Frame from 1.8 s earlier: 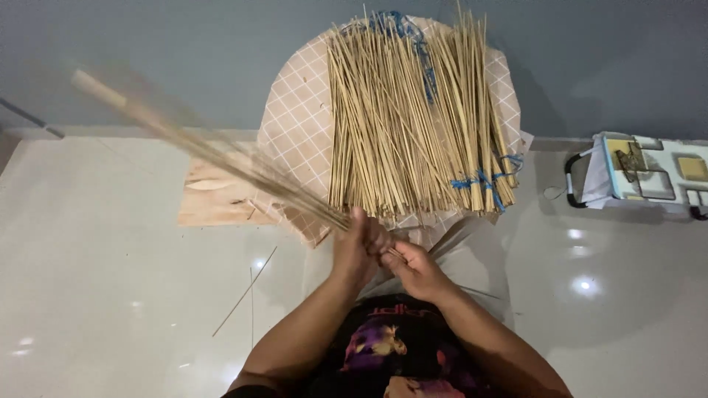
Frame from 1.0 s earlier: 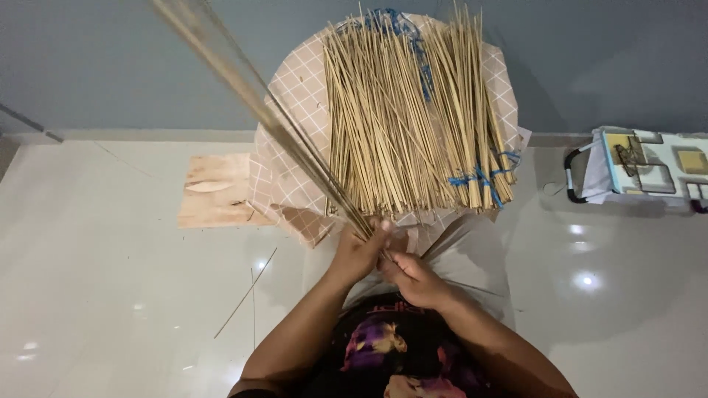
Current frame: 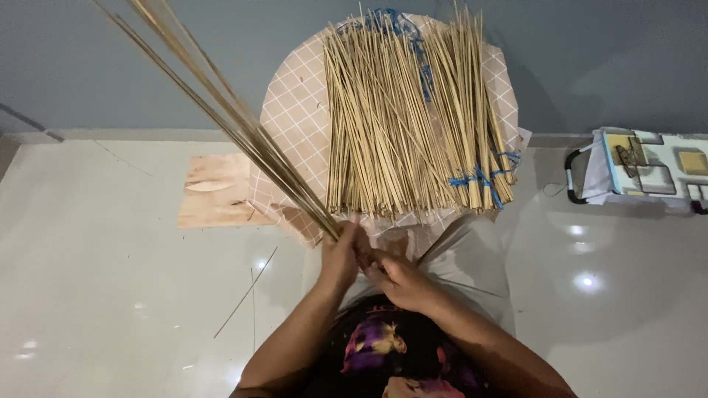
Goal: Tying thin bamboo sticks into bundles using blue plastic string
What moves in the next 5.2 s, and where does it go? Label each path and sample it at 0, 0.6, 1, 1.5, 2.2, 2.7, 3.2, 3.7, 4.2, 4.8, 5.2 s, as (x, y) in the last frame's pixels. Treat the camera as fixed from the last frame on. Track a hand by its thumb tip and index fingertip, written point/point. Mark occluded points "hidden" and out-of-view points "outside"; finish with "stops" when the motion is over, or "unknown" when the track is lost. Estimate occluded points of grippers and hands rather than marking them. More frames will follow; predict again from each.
bundle of thin bamboo sticks: (249, 138) (178, 92) (196, 82) (155, 101) (211, 172) (287, 135) (229, 167) (210, 221) (222, 163) (265, 229) (266, 224)
left hand: (352, 218)/(351, 243) (270, 134)/(285, 166) (281, 139)/(292, 159) (279, 148)/(288, 167) (341, 218)/(350, 246) (372, 223)/(374, 245) (333, 206)/(340, 240) (325, 211)/(344, 243) (352, 231)/(356, 266) (399, 263)/(392, 234) (369, 216)/(361, 223)
right hand: (370, 266)/(362, 273) (371, 277)/(365, 266) (372, 278)/(366, 269) (372, 280)/(365, 272) (374, 263)/(368, 252) (373, 269)/(375, 284) (384, 255)/(378, 236) (429, 204)/(404, 191) (374, 276)/(398, 298) (395, 255)/(401, 269) (397, 219)/(377, 202)

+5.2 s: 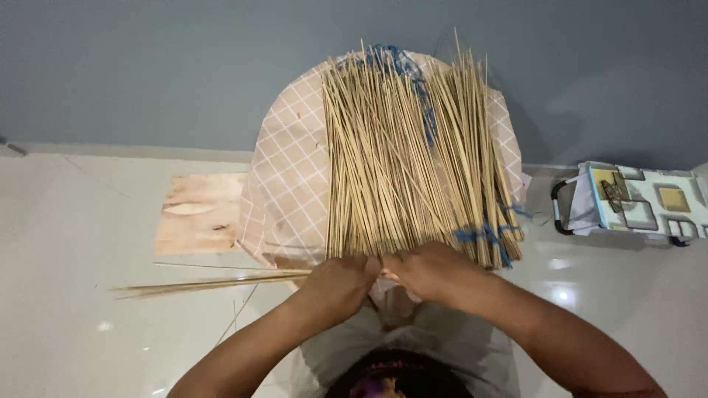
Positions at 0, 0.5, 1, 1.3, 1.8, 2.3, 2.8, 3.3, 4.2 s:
bundle of thin bamboo sticks: (260, 279) (245, 232) (256, 223) (249, 229) (276, 253) (341, 293) (334, 302) (331, 318) (338, 360)
blue plastic string: hidden hidden hidden (433, 36) (444, 154) (420, 276) (422, 290) (456, 312) (451, 331)
left hand: (373, 274)/(363, 279) (307, 191)/(306, 195) (309, 190)/(304, 193) (308, 189)/(303, 194) (346, 225)/(346, 220) (423, 261)/(416, 259) (419, 278)/(426, 264) (442, 336)/(433, 323) (421, 354)/(440, 343)
right hand: (400, 273)/(379, 253) (439, 84)/(437, 78) (433, 75)/(437, 76) (436, 33)/(437, 30) (445, 144)/(443, 138) (429, 277)/(424, 272) (437, 325)/(428, 321) (490, 297)/(471, 297) (441, 317)/(439, 319)

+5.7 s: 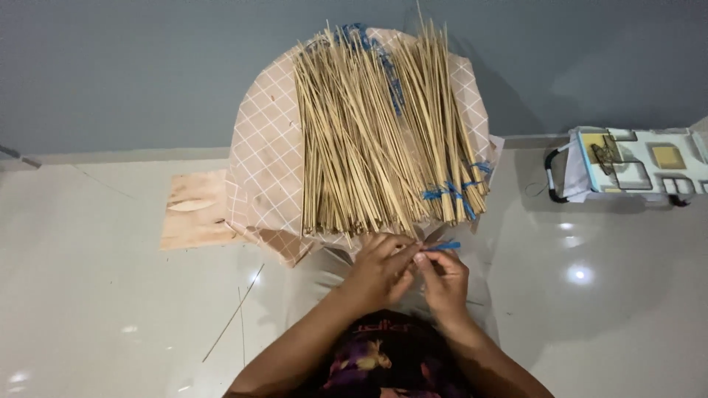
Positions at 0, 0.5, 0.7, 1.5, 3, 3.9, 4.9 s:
bundle of thin bamboo sticks: (393, 188) (386, 180) (378, 185) (387, 185) (381, 199) (378, 194) (386, 201)
blue plastic string: (434, 248) (418, 231) (406, 231) (400, 234) (391, 260) stops
left hand: (409, 267)/(421, 248) (400, 243)/(407, 234) (391, 242)/(396, 238) (402, 247)/(397, 238) (387, 265)/(389, 258) (384, 262)/(391, 246) (378, 260)/(384, 257)
right hand: (417, 256)/(415, 258) (419, 252)/(406, 241) (407, 255)/(399, 240) (405, 240)/(402, 237) (400, 254)/(395, 253) (405, 253)/(384, 254) (399, 254)/(391, 257)

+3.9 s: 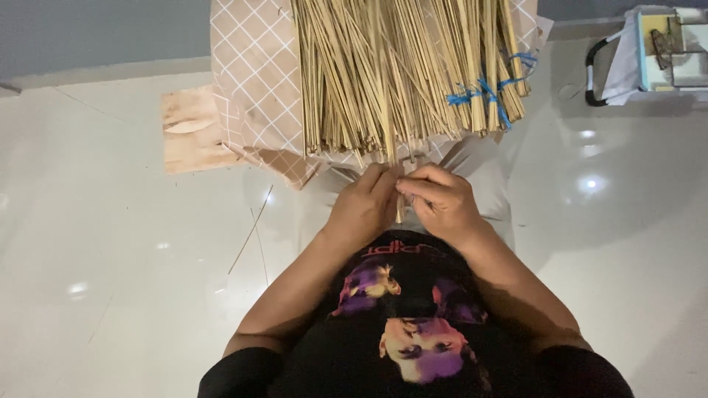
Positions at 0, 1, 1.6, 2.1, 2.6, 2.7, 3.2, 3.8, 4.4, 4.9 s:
bundle of thin bamboo sticks: (386, 113) (393, 120) (394, 113) (381, 120) (234, 35) (156, 18) outside outside outside (478, 7)
blue plastic string: (400, 188) (397, 187) (403, 173) (400, 188) (301, 136) (264, 98) (263, 137) (559, 95) (514, 70) (511, 75)
left hand: (392, 189)/(400, 171) (385, 187)/(392, 184) (373, 174)/(377, 178) (404, 181)/(394, 193) (319, 126)/(315, 128) (272, 94)/(266, 89) (287, 118)/(281, 120) (371, 187)/(372, 167) (356, 200)/(359, 189) (298, 104)/(298, 101)
right hand: (416, 179)/(392, 180) (409, 181)/(401, 184) (436, 170)/(435, 170) (424, 195)/(423, 178) (445, 201)/(436, 197) (442, 203)/(433, 200) (432, 202)/(427, 190) (559, 104)/(577, 76) (527, 76)/(526, 64) (585, 111)/(562, 106)

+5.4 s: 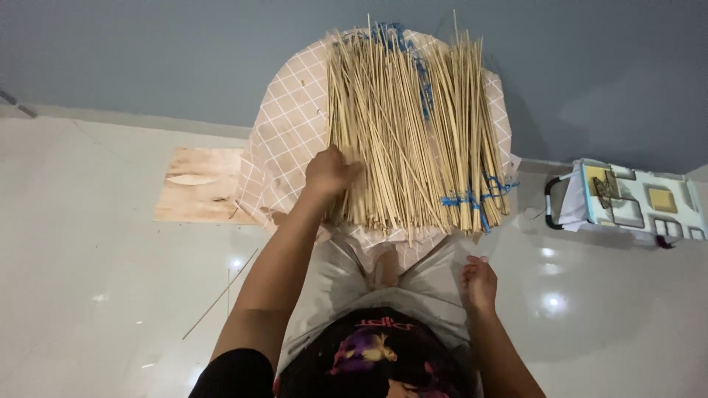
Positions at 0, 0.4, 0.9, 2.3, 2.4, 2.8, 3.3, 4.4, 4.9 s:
small bunch of thin bamboo sticks: hidden hidden hidden (380, 138) (382, 125) (444, 104) (445, 110) (422, 141) (417, 147)
left hand: (361, 167)/(338, 165) (323, 151)/(322, 155) (326, 161)/(319, 166) (316, 151)/(310, 160) (315, 151)/(312, 159) (358, 170)/(354, 170) (366, 169)/(361, 180) (379, 218)/(383, 222) (372, 207)/(376, 213)
right hand: (486, 257)/(467, 259) (474, 260)/(458, 267) (436, 271)/(431, 278) (402, 176)/(401, 175) (407, 171)/(406, 177) (426, 162)/(427, 157) (428, 177)/(426, 179) (393, 195)/(387, 199) (406, 202)/(389, 205)

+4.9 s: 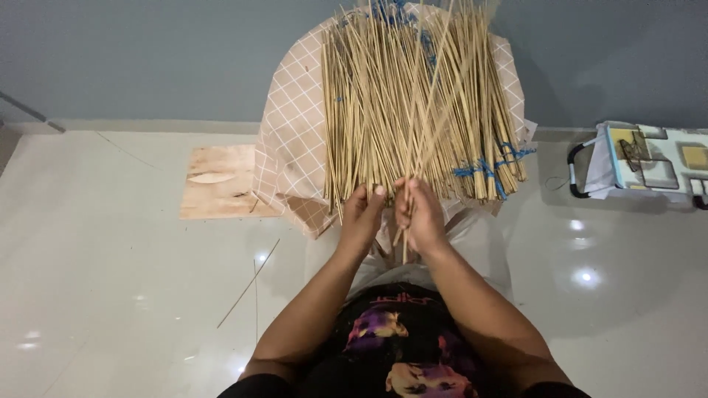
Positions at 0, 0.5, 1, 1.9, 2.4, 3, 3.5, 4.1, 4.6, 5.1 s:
small bunch of thin bamboo sticks: (424, 122) (370, 132) (250, 169) (250, 65) (282, 74) (256, 75) (284, 74) (301, 83) (311, 94) (188, 60)
left hand: (382, 186)/(386, 192) (386, 198)/(384, 217) (287, 171)/(302, 176) (291, 106)/(296, 137) (313, 132)/(313, 157) (306, 138)/(308, 165) (344, 142)/(347, 156) (354, 142)/(370, 149) (359, 156)/(367, 173) (250, 85)/(264, 112)
right hand: (416, 179)/(399, 184) (380, 220)/(374, 235) (372, 216)/(372, 206) (408, 169)/(408, 153) (398, 140)/(398, 138) (406, 136)/(406, 142) (412, 130)/(407, 131) (392, 166)/(384, 169) (362, 189)/(358, 187) (405, 187)/(398, 183)

